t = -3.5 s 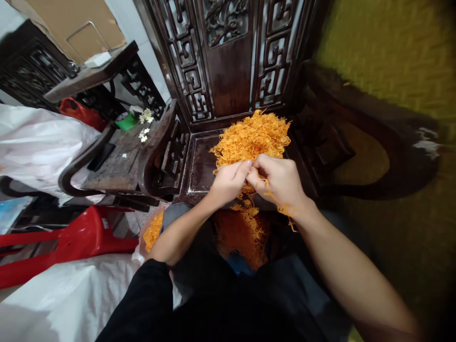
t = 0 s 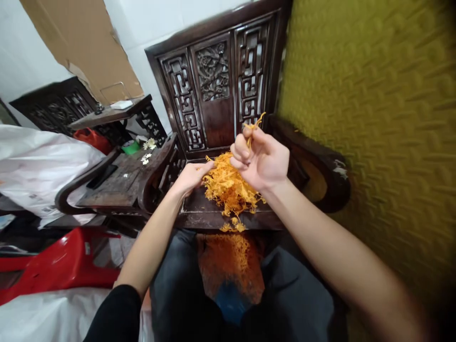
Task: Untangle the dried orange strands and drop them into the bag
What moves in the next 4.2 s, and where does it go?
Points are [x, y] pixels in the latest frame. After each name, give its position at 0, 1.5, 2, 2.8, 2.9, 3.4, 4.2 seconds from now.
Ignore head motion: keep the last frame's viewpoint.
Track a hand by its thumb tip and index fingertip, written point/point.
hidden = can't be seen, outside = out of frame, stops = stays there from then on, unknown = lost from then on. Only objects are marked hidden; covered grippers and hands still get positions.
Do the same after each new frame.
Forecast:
branched orange sprig: [252, 133] [238, 175] [229, 181] [229, 185] [229, 182] stops
left hand: [218, 162]/[213, 173] [230, 172]/[230, 174] [225, 175]/[227, 180] [224, 165]/[228, 168] [224, 164]/[229, 166] [225, 161]/[221, 172] [228, 173]/[222, 155]
right hand: [256, 121]/[238, 139] [241, 161]/[244, 160] [228, 190]/[214, 182] [233, 167]/[234, 164] [232, 169]/[232, 167] [228, 175]/[229, 176] [226, 170]/[237, 176]

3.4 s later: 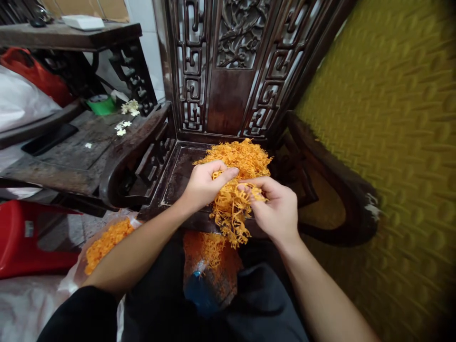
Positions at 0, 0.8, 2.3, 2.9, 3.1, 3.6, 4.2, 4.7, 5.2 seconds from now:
branched orange sprig: [234, 201] [235, 199] [234, 198] [251, 199] [255, 193] [239, 198] [243, 195] [234, 198] [232, 201]
left hand: [237, 166]/[226, 178] [245, 190]/[236, 158] [242, 189]/[232, 171] [243, 208]/[235, 215] [228, 179]/[234, 181] [250, 189]/[242, 168] [190, 133]/[194, 148] [228, 158]/[230, 173] [234, 169]/[226, 173]
right hand: [239, 189]/[238, 189] [237, 180]/[248, 190] [249, 176]/[248, 184] [272, 163]/[272, 176] [283, 161]/[282, 171] [250, 175]/[247, 183] [258, 189]/[263, 207] [241, 189]/[247, 205] [226, 189]/[224, 190]

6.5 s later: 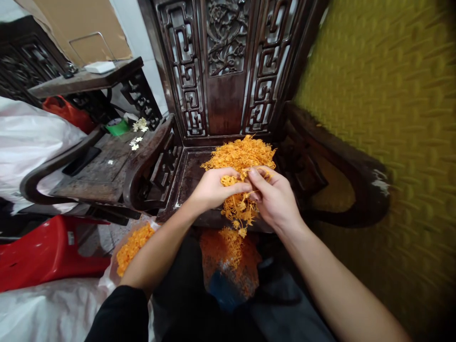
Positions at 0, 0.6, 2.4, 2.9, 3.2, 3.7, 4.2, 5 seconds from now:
branched orange sprig: [242, 192] [270, 182] hidden [278, 175] [264, 184] [243, 196] [247, 185] [249, 194]
left hand: [251, 184]/[244, 182] [224, 165]/[227, 162] [139, 232]/[142, 228] [281, 188]/[268, 185] [236, 172]/[236, 173] [235, 174]/[237, 164] [249, 170]/[245, 163] [244, 179]/[248, 180]
right hand: [249, 169]/[251, 178] [296, 147]/[298, 164] unknown

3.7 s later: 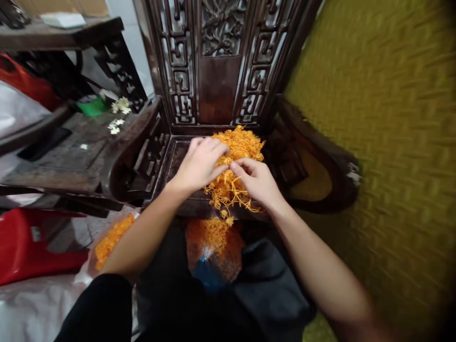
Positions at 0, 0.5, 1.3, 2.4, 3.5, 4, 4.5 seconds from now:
branched orange sprig: [234, 185] [238, 173] [240, 183] [247, 172] [242, 181] [242, 179] [231, 179]
left hand: [227, 163]/[229, 152] [242, 159]/[237, 152] [236, 168]/[239, 170] [225, 144]/[237, 144] [242, 167]/[237, 173] [207, 143]/[209, 134] [236, 153]/[227, 161]
right hand: [231, 161]/[231, 170] [236, 160]/[239, 174] [239, 160]/[240, 167] [252, 152]/[250, 156] [243, 157]/[249, 163] [250, 156]/[253, 160] [237, 161]/[237, 162]

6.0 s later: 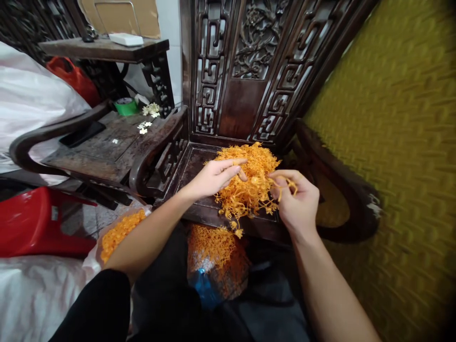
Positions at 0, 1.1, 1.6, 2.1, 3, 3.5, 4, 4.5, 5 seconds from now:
pile of tangled orange strands: [248, 173] [248, 173] [248, 173] [248, 173] [242, 170] [232, 165] stops
orange sprig with florets: hidden hidden hidden hidden [308, 125] [330, 114] [248, 158] [237, 148] [237, 151]
left hand: [243, 167]/[249, 166] [112, 208]/[116, 204] [141, 241]/[132, 234] [139, 235]/[131, 234] [241, 190]/[235, 169] [202, 160]/[199, 144] [243, 153]/[243, 146] [230, 150]/[231, 147] [236, 159]/[234, 147]

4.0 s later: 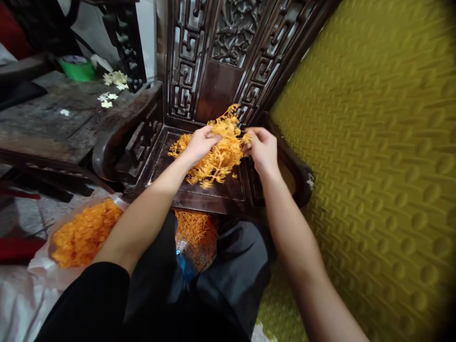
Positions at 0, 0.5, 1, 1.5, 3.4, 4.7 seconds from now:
orange sprig with florets: [224, 143] [215, 132] [214, 136] [226, 135] [232, 173] [224, 150]
left hand: [221, 137]/[221, 131] [208, 134]/[209, 131] [213, 143]/[212, 131] [234, 147]/[230, 152] unknown
right hand: [247, 135]/[242, 136] [225, 171]/[233, 169] [236, 168]/[238, 170] [221, 153]/[230, 142] [227, 160]/[226, 165] [235, 154]/[226, 149]

